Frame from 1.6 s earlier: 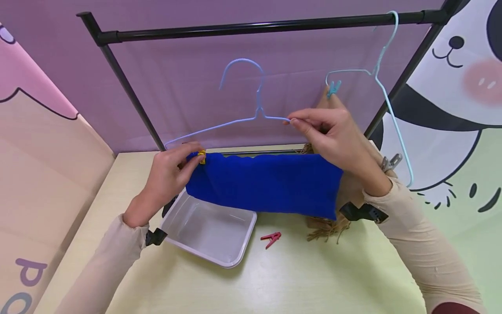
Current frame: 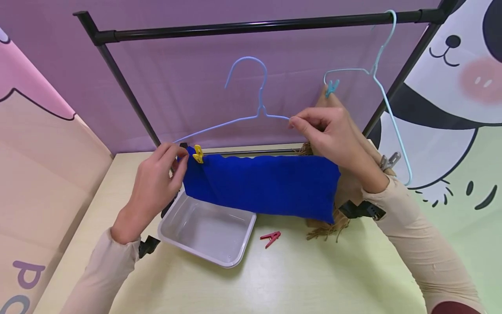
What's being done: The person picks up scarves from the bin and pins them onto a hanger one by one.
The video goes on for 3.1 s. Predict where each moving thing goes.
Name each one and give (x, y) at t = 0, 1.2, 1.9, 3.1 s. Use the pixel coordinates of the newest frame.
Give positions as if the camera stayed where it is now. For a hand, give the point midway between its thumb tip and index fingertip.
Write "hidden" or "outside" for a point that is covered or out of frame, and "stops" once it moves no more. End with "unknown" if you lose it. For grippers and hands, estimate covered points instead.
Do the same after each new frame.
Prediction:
left hand: (201, 158) (254, 210) (280, 230) unknown

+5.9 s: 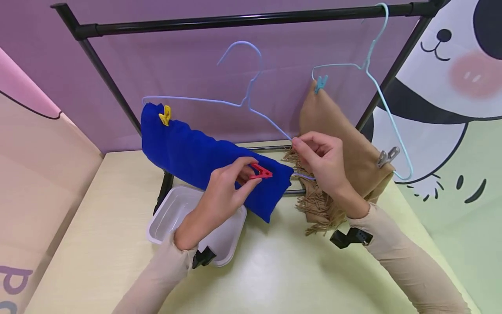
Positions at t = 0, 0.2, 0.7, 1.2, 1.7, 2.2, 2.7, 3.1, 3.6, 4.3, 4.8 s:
light blue wire hanger: (246, 105) (231, 109) (222, 109) (220, 111) (217, 115) (222, 116) (222, 116) (223, 117) (236, 111) (259, 114) hidden
royal blue scarf: (216, 164) (209, 167) (206, 169) (205, 169) (204, 173) (210, 177) (217, 181) (222, 180) (234, 178) (255, 181) hidden
yellow clothespin: (166, 116) (156, 125) (150, 129) (150, 129) (149, 135) (154, 141) (159, 144) (164, 143) (177, 136) (203, 133) hidden
red clothespin: (261, 172) (251, 163) (261, 159) (264, 155) (265, 167) (272, 168) (281, 167) (284, 168) (292, 166) (311, 173) hidden
left hand: (268, 172) (264, 163) (275, 153) (276, 158) (278, 166) (286, 166) (293, 167) (278, 168) (243, 165) (166, 140) unknown
right hand: (302, 146) (292, 146) (285, 145) (285, 146) (285, 148) (287, 150) (286, 149) (289, 148) (298, 143) (318, 151) unknown

